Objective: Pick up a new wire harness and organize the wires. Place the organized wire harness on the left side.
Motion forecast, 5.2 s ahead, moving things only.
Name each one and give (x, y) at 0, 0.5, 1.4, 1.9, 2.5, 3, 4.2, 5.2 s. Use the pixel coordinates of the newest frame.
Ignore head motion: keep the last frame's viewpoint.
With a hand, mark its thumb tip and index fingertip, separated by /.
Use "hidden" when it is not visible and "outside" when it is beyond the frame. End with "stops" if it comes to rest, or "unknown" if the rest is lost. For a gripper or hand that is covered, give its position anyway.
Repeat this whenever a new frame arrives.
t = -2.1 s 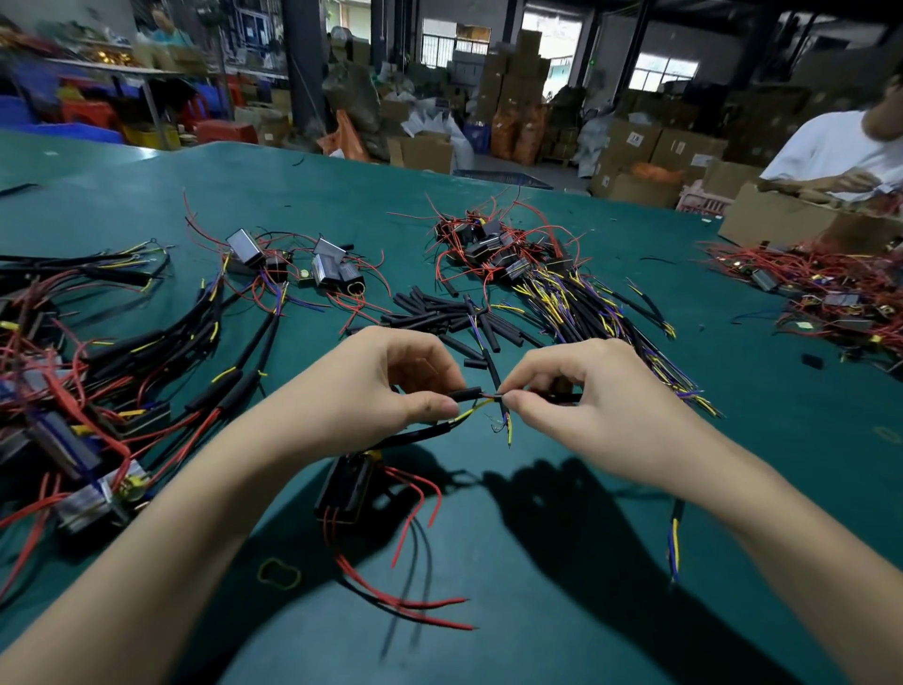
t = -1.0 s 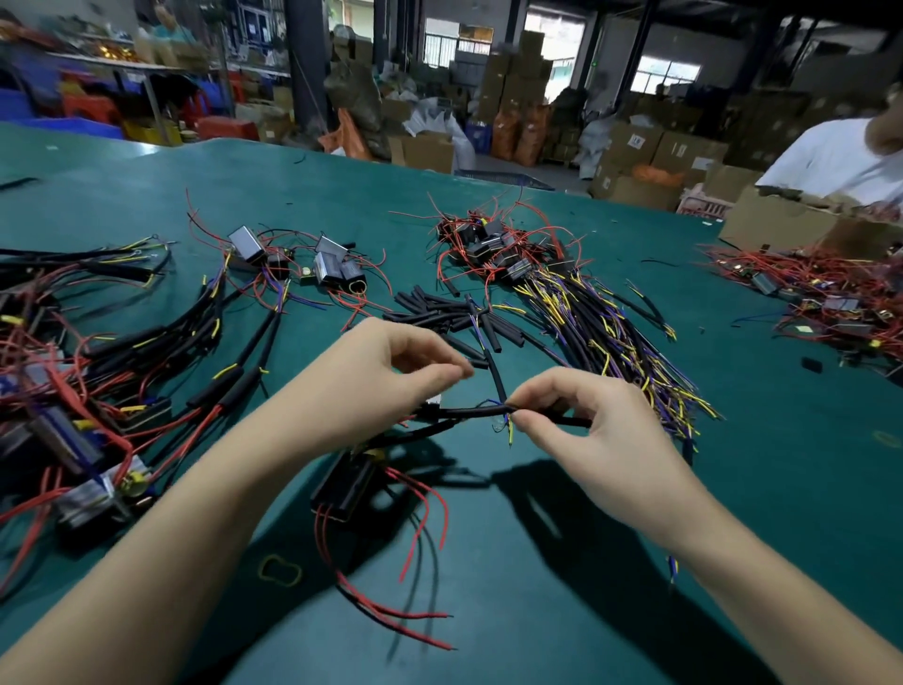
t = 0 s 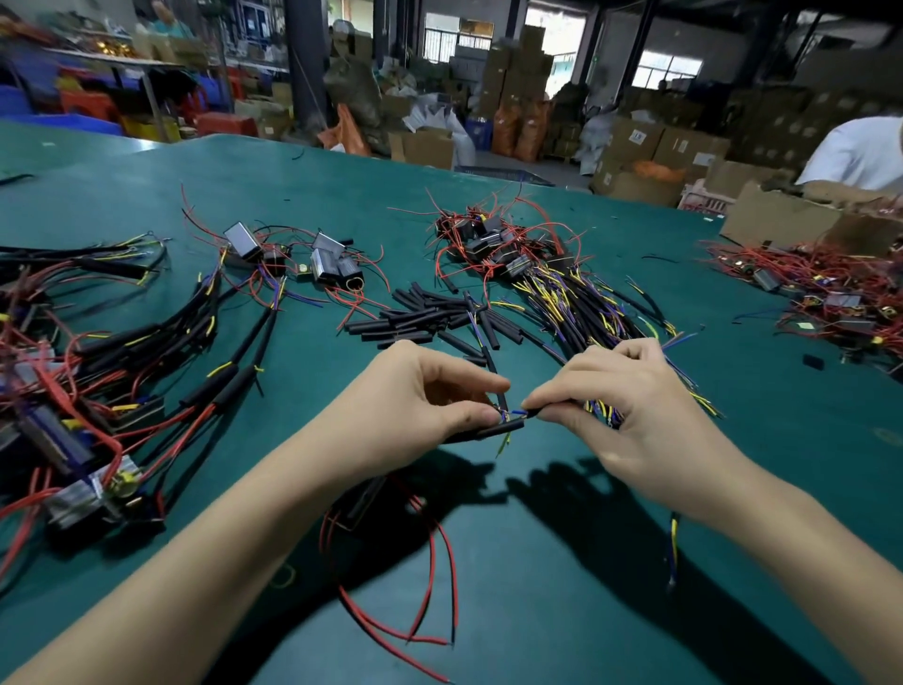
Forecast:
wire harness with black relay and red leads: (361, 494) (369, 491) (372, 505) (361, 490) (146, 425) (105, 463) (96, 406) (96, 406)
wire harness with black relay and silver resistor: (247, 246) (247, 246) (247, 246) (247, 246) (247, 246) (247, 246) (247, 246) (285, 222)
silver resistor module with wires: (329, 247) (329, 247) (329, 247) (329, 247) (329, 247) (329, 247) (328, 196) (347, 288)
left hand: (496, 419)/(514, 393) (492, 422)/(505, 413) (515, 408)/(531, 404) (494, 367)/(495, 344) (262, 344)/(262, 341) (119, 334)/(130, 328) (358, 342)/(348, 300) (274, 102)/(278, 139)
right hand: (534, 408)/(519, 410) (537, 394)/(527, 403) (546, 402)/(542, 401) (529, 385)/(523, 382) (406, 276)/(401, 272) (241, 325)/(236, 321) (316, 182)/(329, 209) (330, 302)/(335, 284)

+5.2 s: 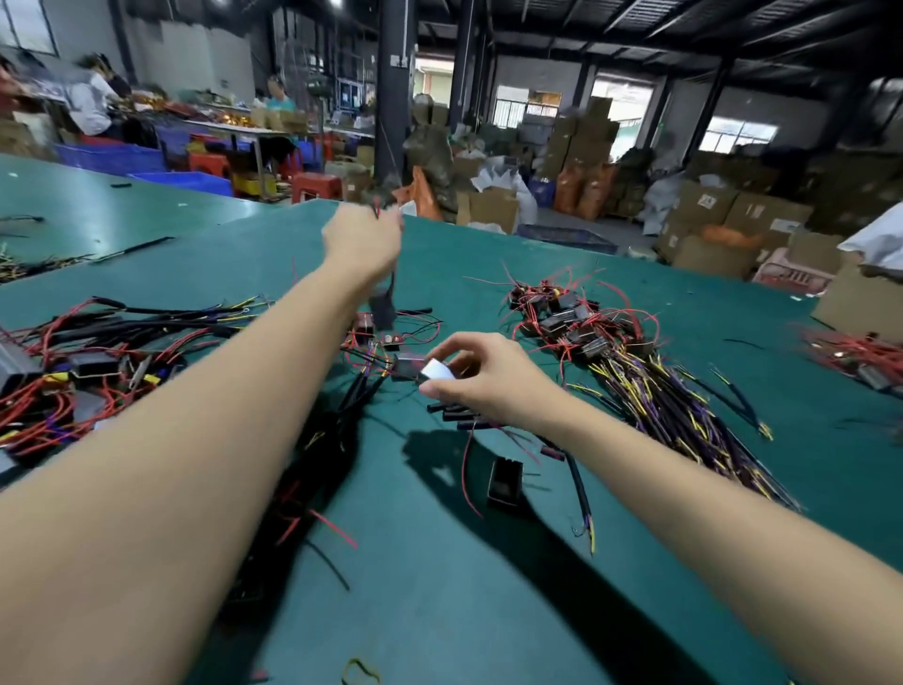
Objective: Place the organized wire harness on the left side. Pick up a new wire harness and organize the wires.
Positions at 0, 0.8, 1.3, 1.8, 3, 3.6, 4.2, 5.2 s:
wire harness with black relay and silver resistor: (381, 299) (483, 408) (546, 560) (497, 568) (480, 523) (481, 530) (474, 539) (480, 559)
silver resistor module with wires: (437, 373) (569, 327) hidden hidden hidden hidden hidden hidden
thin black sleeve tube: hidden hidden hidden hidden (580, 419) (568, 432) (571, 425) (600, 432)
left hand: (392, 205)/(388, 232) (493, 207)/(516, 257) (580, 426)/(604, 467) (482, 397)/(488, 434) (510, 427)/(514, 432) (514, 430)/(513, 433) (522, 455)/(534, 448) (542, 470)/(518, 469)
right hand: (422, 386)/(427, 367) (568, 335)/(556, 343) (595, 407)/(584, 389) (599, 485)/(598, 489) (618, 424)/(608, 419) (611, 447)/(591, 434) (605, 412)/(595, 411) (588, 434)/(564, 440)

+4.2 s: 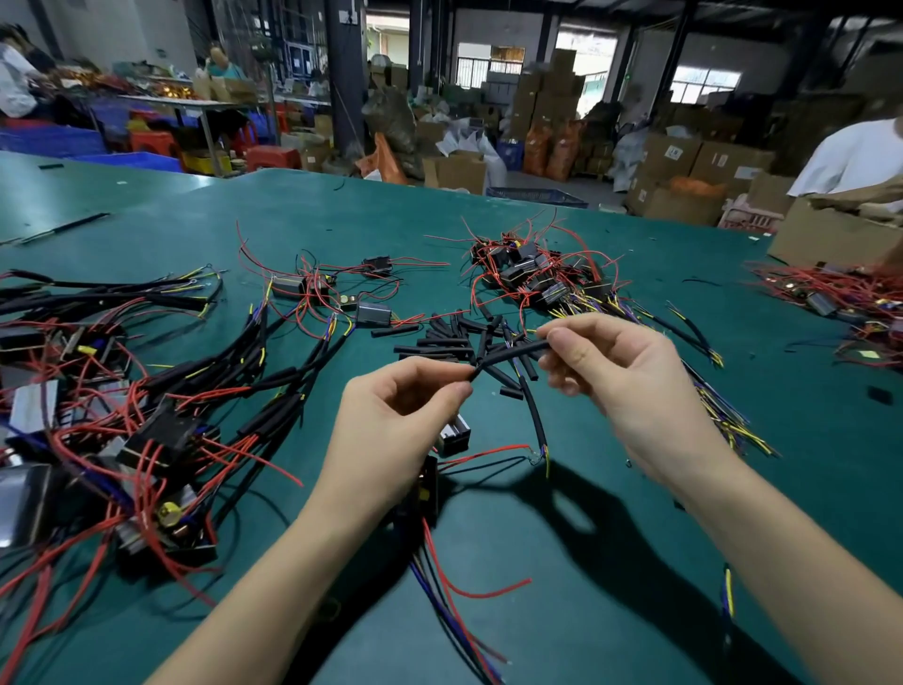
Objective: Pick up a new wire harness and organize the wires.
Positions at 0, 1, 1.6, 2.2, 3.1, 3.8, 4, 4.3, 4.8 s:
wire harness with black relay and silver resistor: (432, 473) (437, 491) (437, 486) (450, 485) (456, 478) (459, 510) (452, 512) (439, 525) (448, 534)
thin black sleeve tube: (514, 352) (540, 355) (561, 344) (548, 359) (457, 420) (471, 418) (483, 428) (480, 438) (499, 443)
thick black sleeve tube: hidden hidden hidden hidden hidden (542, 380) (596, 407) (616, 420) (605, 426)
left hand: (470, 386)/(478, 377) (489, 398)/(462, 396) (487, 395)/(459, 395) (477, 438)/(469, 431) (464, 383)/(468, 397) (544, 471)/(530, 430) (535, 482)/(529, 465) (533, 456)/(528, 462) (517, 482)/(519, 484)
right hand: (545, 335)/(536, 335) (528, 356)/(508, 367) (535, 350)/(520, 365) (516, 362)/(519, 386) (465, 445)/(466, 427) (535, 357)/(538, 361) (595, 403)/(591, 398) (614, 410)/(615, 410) (609, 417)/(605, 418)

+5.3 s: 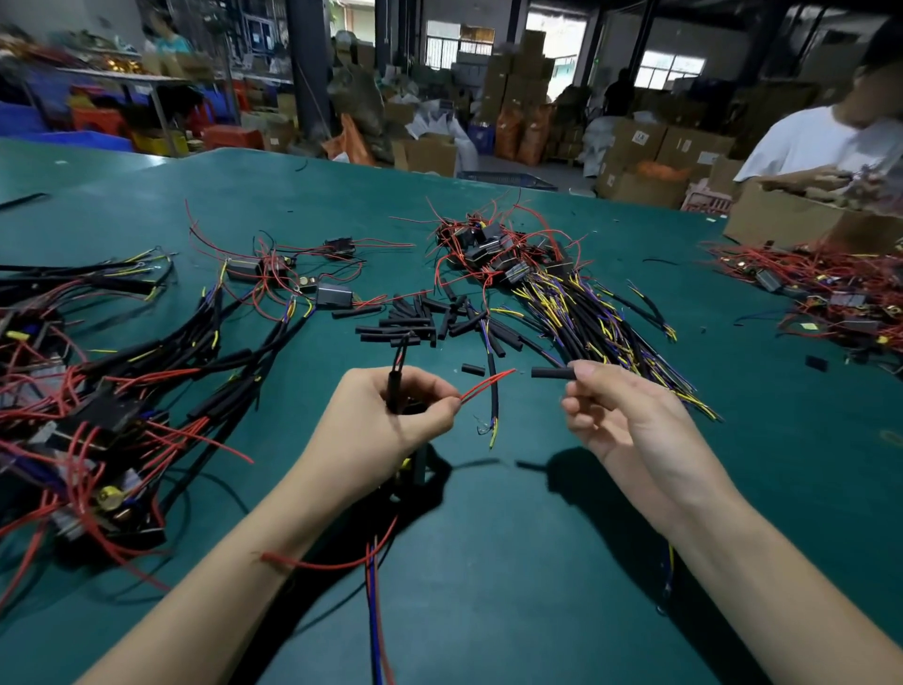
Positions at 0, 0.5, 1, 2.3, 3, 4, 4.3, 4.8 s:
wire harness with black relay and silver resistor: (409, 469) (411, 469) (415, 473) (418, 482) (410, 500) (436, 461) (407, 461) (392, 480)
thin black sleeve tube: (394, 391) (394, 390) (401, 394) (403, 397) (411, 395) (419, 375) (386, 379) hidden
thick black sleeve tube: (562, 373) (559, 373) (549, 377) (537, 369) (534, 374) (506, 376) (470, 402) (418, 380)
left hand: (456, 401)/(456, 409) (458, 400)/(457, 408) (464, 404)/(463, 412) (472, 391)/(480, 406) (472, 391)/(475, 410) (470, 407)/(447, 394) (483, 373)/(474, 351) (455, 362)/(456, 380)
right hand: (569, 369)/(563, 369) (566, 368)/(559, 374) (557, 372)/(549, 373) (520, 366)/(513, 379) (510, 375)/(503, 380) (466, 389)/(465, 404) (432, 431)/(430, 449) (571, 312)/(566, 319)

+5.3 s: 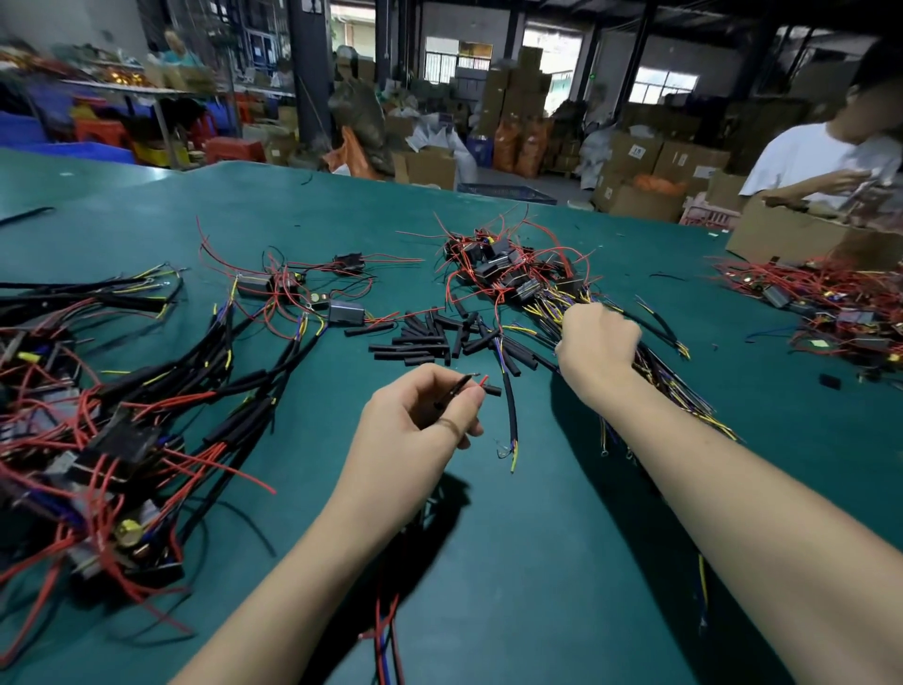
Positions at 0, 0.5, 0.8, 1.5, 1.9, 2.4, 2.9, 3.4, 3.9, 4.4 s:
wire harness with black relay and silver resistor: (423, 501) (420, 509) (415, 510) (409, 517) (421, 521) (414, 526) (422, 520) (418, 517) (409, 522) (466, 441)
thick black sleeve tube: (443, 403) (430, 404) (429, 399) (421, 402) (441, 419) (441, 418) (434, 408) (451, 459) (461, 459) (472, 444)
black cable with yellow and purple wires: (576, 322) (597, 320) (601, 318) (556, 377) (531, 419) (540, 436) (567, 441) (579, 435) (584, 420) (573, 413)
left hand: (481, 387)/(485, 402) (480, 383)/(484, 399) (470, 384)/(476, 396) (472, 371)/(486, 404) (498, 400)/(504, 428) (493, 399)/(492, 433) (474, 385)/(489, 388) (494, 401)/(505, 396) (502, 411)/(509, 423) (503, 418)/(501, 402)
right hand: (579, 345)/(576, 338) (601, 304)/(599, 313) (605, 294)/(608, 305) (609, 345)/(597, 360) (504, 404)/(492, 426) (509, 411)/(503, 432) (508, 421)/(511, 431) (504, 406)/(505, 402) (515, 407)/(507, 412) (507, 407)/(499, 411)

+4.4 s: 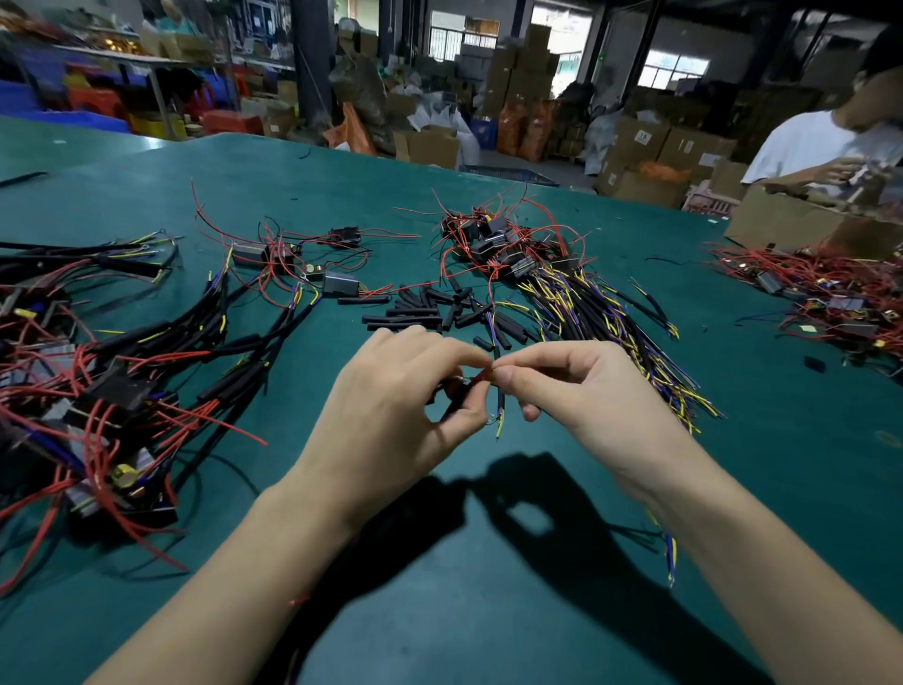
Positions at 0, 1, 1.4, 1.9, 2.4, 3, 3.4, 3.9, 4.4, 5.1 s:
wire harness with black relay and silver resistor: (449, 403) (453, 405) (457, 414) (383, 472) (453, 414) (429, 391) (438, 403) (396, 458) (407, 397) (416, 393)
thick black sleeve tube: (454, 405) (455, 405) (457, 413) (445, 425) (453, 416) (433, 386) (438, 406) hidden hidden hidden
black cable with yellow and purple wires: (553, 377) (539, 403) (546, 399) (591, 464) (538, 399) (534, 402) (547, 388) (554, 396) (541, 396) (543, 401)
left hand: (485, 381)/(485, 366) (483, 402)/(486, 374) (496, 388)/(478, 397) (484, 376)/(463, 407) (487, 399)/(475, 391) (476, 378)/(481, 393) (482, 388)/(478, 393) (482, 394)/(481, 411) (476, 383)/(474, 400) (481, 382)/(473, 402)
right hand: (489, 371)/(481, 374) (498, 388)/(493, 392) (497, 398)/(496, 411) (491, 385)/(498, 404) (489, 388)/(486, 404) (483, 385)/(479, 386) (487, 383)/(486, 393) (505, 374)/(499, 384) (486, 389)/(494, 366) (484, 393)/(480, 402)

